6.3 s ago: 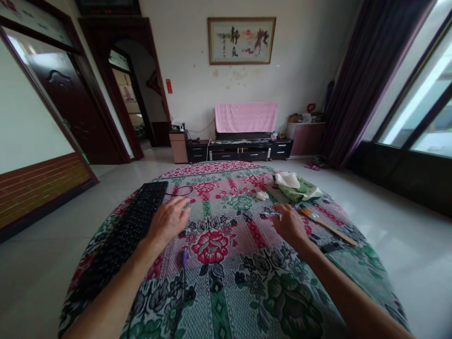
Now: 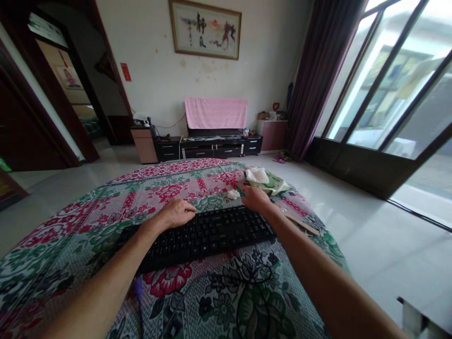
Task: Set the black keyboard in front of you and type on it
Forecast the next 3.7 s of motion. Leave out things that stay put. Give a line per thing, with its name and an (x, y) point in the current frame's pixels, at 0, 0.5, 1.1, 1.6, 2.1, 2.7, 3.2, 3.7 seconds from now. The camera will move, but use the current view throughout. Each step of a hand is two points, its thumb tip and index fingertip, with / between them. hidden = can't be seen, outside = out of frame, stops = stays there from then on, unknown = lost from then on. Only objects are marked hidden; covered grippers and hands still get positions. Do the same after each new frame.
left hand: (192, 213)/(197, 212) (186, 208)/(190, 204) (154, 212)/(154, 208) (152, 216)/(151, 211) (136, 218)/(134, 215) (134, 223)/(130, 235) (135, 222)/(132, 228) (136, 219)/(132, 228)
right hand: (245, 199)/(243, 194) (244, 190)/(244, 185) (271, 198)/(269, 189) (263, 190)/(262, 182) (260, 200)/(258, 193) (259, 209)/(258, 213) (259, 208)/(258, 210) (260, 206)/(258, 206)

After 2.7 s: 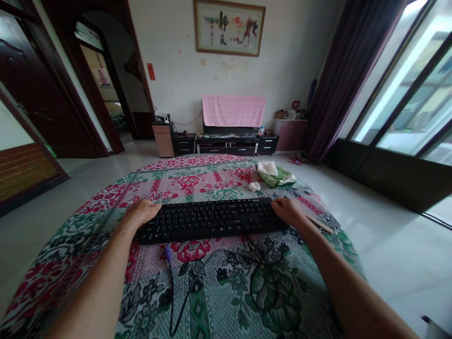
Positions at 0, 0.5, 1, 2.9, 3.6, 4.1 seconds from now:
black wired keyboard: (213, 219) (215, 217) (215, 216) (216, 215) (221, 214) (215, 216)
green pack of wipes: (275, 175) (275, 175) (275, 175) (273, 174) (264, 172) (264, 171)
left hand: (162, 204)/(158, 213) (162, 203)/(158, 208) (163, 201)/(159, 209) (161, 197)/(158, 207) (165, 197)/(163, 205) (167, 198)/(165, 205)
right hand: (273, 203)/(271, 207) (273, 202)/(271, 204) (274, 201)/(272, 201) (274, 185)/(285, 175) (272, 182)/(276, 174) (269, 195)/(265, 197)

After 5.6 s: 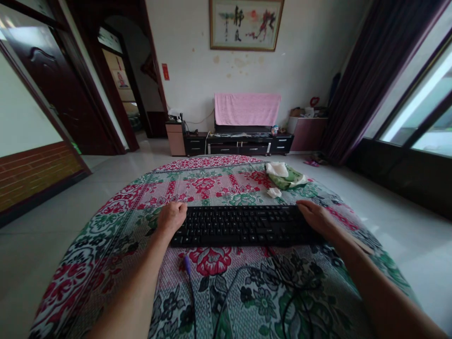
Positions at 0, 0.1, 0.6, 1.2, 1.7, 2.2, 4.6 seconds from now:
black wired keyboard: (244, 225) (243, 225) (239, 223) (239, 224) (234, 224) (236, 224) (248, 218)
right hand: (299, 205)/(293, 202) (298, 205)/(293, 202) (300, 205)/(294, 204) (303, 205)/(296, 201) (308, 210)/(299, 208) (309, 211)/(300, 207) (304, 202)/(301, 202)

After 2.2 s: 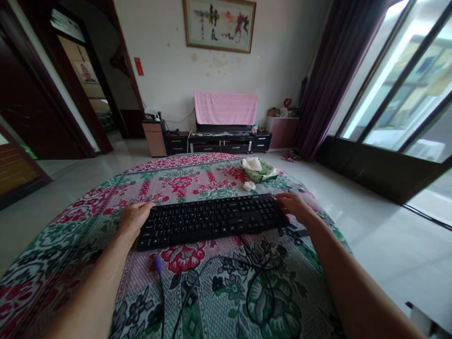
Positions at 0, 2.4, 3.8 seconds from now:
black wired keyboard: (213, 219) (225, 212) (221, 213)
left hand: (155, 203)/(153, 206) (165, 201)/(171, 199) (150, 211)/(155, 200)

